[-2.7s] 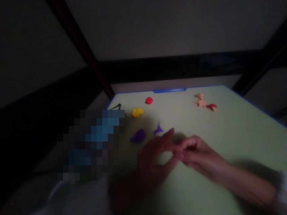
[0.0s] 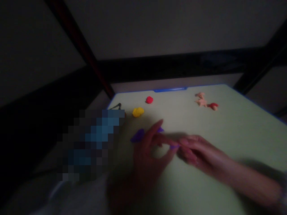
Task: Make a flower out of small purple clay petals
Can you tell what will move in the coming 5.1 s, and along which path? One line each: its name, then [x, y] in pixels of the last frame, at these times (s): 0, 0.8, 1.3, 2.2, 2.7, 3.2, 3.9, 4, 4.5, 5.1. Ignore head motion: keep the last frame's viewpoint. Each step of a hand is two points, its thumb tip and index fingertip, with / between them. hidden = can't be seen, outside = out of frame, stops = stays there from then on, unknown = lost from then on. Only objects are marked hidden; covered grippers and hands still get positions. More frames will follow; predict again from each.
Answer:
small purple clay petal: [175, 147] [179, 152] [175, 144] [177, 146] [179, 145] [180, 146] [178, 147] [178, 146] stops
left hand: [177, 148]/[163, 121] [181, 154]/[170, 125] [176, 147]/[161, 121] [183, 155]/[170, 128] [174, 143]/[173, 154] [176, 144]/[176, 159] [181, 148]/[180, 151] [181, 147]/[180, 152] [175, 140]/[171, 155] [175, 141]/[172, 153]
right hand: [179, 142]/[187, 154] [175, 154]/[178, 153] [181, 137]/[190, 154] [186, 150]/[181, 150] [182, 151]/[178, 145] [187, 151]/[179, 151] [184, 151]/[177, 151] [184, 151]/[177, 151] [183, 148]/[176, 145] [184, 147]/[178, 145]

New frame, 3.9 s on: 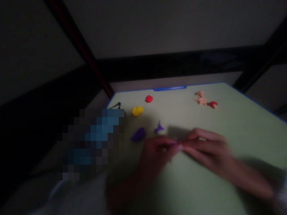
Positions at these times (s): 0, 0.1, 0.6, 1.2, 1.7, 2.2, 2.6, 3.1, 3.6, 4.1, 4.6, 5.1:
left hand: [181, 146]/[180, 150] [181, 146]/[180, 150] [175, 138]/[171, 153] [175, 140]/[172, 151] [178, 142]/[175, 153] [178, 141]/[174, 154] [178, 142]/[174, 154] [179, 143]/[177, 150] [177, 141]/[175, 154] [179, 143]/[178, 146] [179, 142]/[177, 147] [175, 139]/[171, 151]
right hand: [184, 149]/[177, 149] [184, 149]/[177, 149] [183, 146]/[176, 143] [184, 145]/[178, 143] [184, 148]/[177, 146] [184, 147]/[178, 146] [183, 149]/[177, 144] [184, 148]/[178, 148] [182, 147]/[177, 146] [183, 145]/[177, 147] [181, 147]/[176, 145] [182, 146]/[178, 144]

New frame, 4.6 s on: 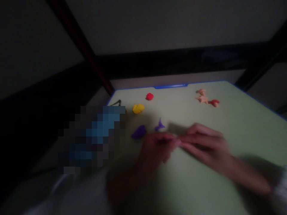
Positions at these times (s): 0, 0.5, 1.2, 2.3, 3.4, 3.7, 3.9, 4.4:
left hand: [180, 140]/[178, 144] [176, 136]/[171, 149] [171, 131]/[173, 147] [181, 142]/[178, 150] [179, 141]/[177, 151] [179, 138]/[176, 151] [174, 134]/[173, 151] [181, 142]/[179, 149]
right hand: [182, 144]/[176, 143] [183, 143]/[179, 142] [184, 142]/[184, 145] [181, 146]/[177, 143] [179, 146]/[173, 143] [180, 145]/[175, 143] [182, 142]/[176, 140] [179, 146]/[173, 141]

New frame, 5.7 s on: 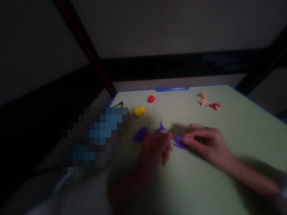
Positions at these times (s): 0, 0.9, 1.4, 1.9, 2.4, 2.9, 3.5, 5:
small purple clay petal: [180, 139] [181, 142] [181, 142] [185, 144] [183, 141] [183, 143] [184, 142] [181, 143]
left hand: [172, 134]/[172, 148] [178, 140]/[175, 153] [177, 139]/[176, 145] [183, 145]/[182, 153] [173, 135]/[175, 147] [179, 141]/[179, 148] [178, 140]/[176, 151] [181, 141]/[180, 149]
right hand: [182, 140]/[184, 147] [187, 146]/[178, 143] [187, 145]/[178, 142] [181, 147]/[177, 146] [181, 144]/[177, 140] [181, 145]/[176, 143] stops

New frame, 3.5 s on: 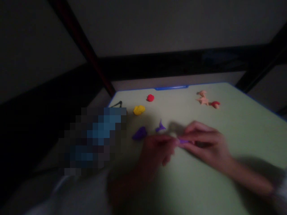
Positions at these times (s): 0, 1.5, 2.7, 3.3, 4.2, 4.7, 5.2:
left hand: [178, 140]/[176, 151] [180, 141]/[179, 149] [176, 137]/[175, 142] [177, 140]/[177, 143] [178, 142]/[175, 133] [178, 147]/[180, 145] [180, 148]/[181, 146]
right hand: [180, 145]/[176, 141] [180, 146]/[175, 142] [181, 137]/[182, 143] [179, 140]/[182, 143] [182, 143]/[178, 139] [181, 152]/[180, 146] [180, 149]/[179, 149]

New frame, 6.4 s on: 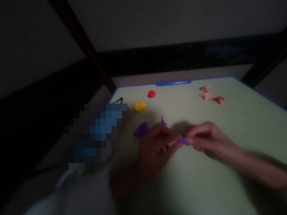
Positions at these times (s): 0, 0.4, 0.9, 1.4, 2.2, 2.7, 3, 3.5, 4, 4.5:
small purple clay petal: [182, 141] [182, 141] [183, 141] [184, 140] [189, 144] stops
left hand: [183, 144]/[183, 141] [182, 144]/[182, 145] [182, 142]/[180, 142] [181, 142]/[181, 143] [180, 146]/[183, 150] [180, 148]/[181, 151] [179, 148]/[179, 153] [185, 157]/[185, 146] [186, 165]/[185, 144] [187, 170]/[185, 147]
right hand: [183, 144]/[188, 149] [183, 145]/[188, 149] [185, 142]/[184, 141] [185, 144]/[183, 141] [196, 150]/[189, 150] [196, 149]/[189, 150] [196, 148]/[190, 150] [195, 149]/[190, 151] [195, 150]/[189, 148] [197, 142]/[198, 148]

